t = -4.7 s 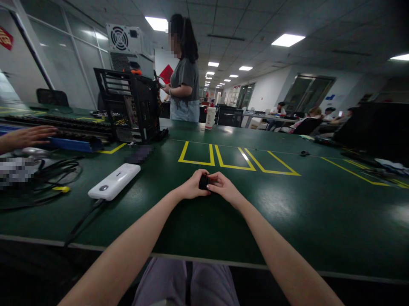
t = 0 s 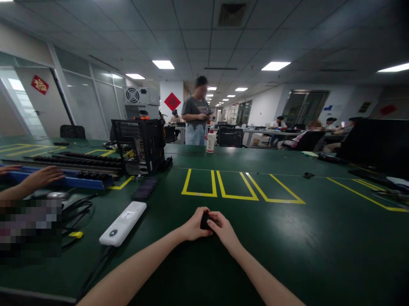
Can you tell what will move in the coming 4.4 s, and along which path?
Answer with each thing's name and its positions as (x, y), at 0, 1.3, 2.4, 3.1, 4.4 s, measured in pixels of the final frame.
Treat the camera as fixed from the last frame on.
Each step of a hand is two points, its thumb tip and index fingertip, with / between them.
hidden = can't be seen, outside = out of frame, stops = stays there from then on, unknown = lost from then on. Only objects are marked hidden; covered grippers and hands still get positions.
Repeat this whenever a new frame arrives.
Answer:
left hand: (211, 235)/(212, 212) (213, 228)/(215, 208) stops

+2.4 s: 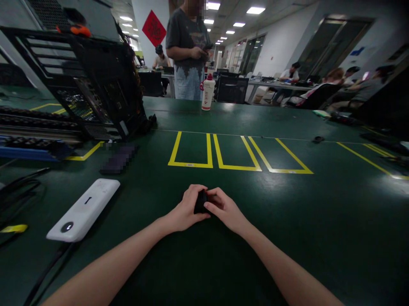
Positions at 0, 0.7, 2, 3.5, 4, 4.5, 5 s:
small black plastic part: (201, 202) (201, 201) (200, 203) (200, 207) (200, 213) stops
left hand: (207, 215)/(209, 190) (206, 214)/(210, 190) (206, 216)/(211, 191) (207, 227)/(209, 197) (207, 230)/(209, 200) stops
right hand: (207, 205)/(205, 196) (207, 210)/(205, 197) (207, 211)/(206, 199) (206, 205)/(205, 200) (207, 218)/(207, 210) (205, 220)/(206, 210) (206, 215)/(205, 209)

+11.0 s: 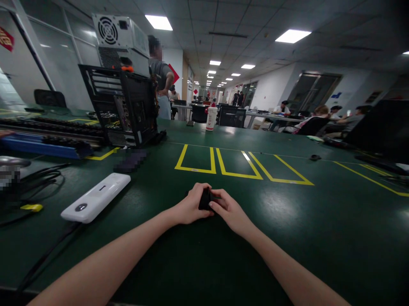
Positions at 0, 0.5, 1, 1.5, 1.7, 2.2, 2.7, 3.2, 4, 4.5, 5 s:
right hand: (212, 205)/(209, 193) (213, 203)/(210, 193) (212, 202)/(210, 193) (212, 203)/(212, 199) (212, 203)/(210, 192) (216, 202)/(218, 192) (210, 199)/(208, 195) (211, 206)/(210, 197) (212, 205)/(211, 198) (211, 206)/(209, 197) (211, 202)/(208, 196)

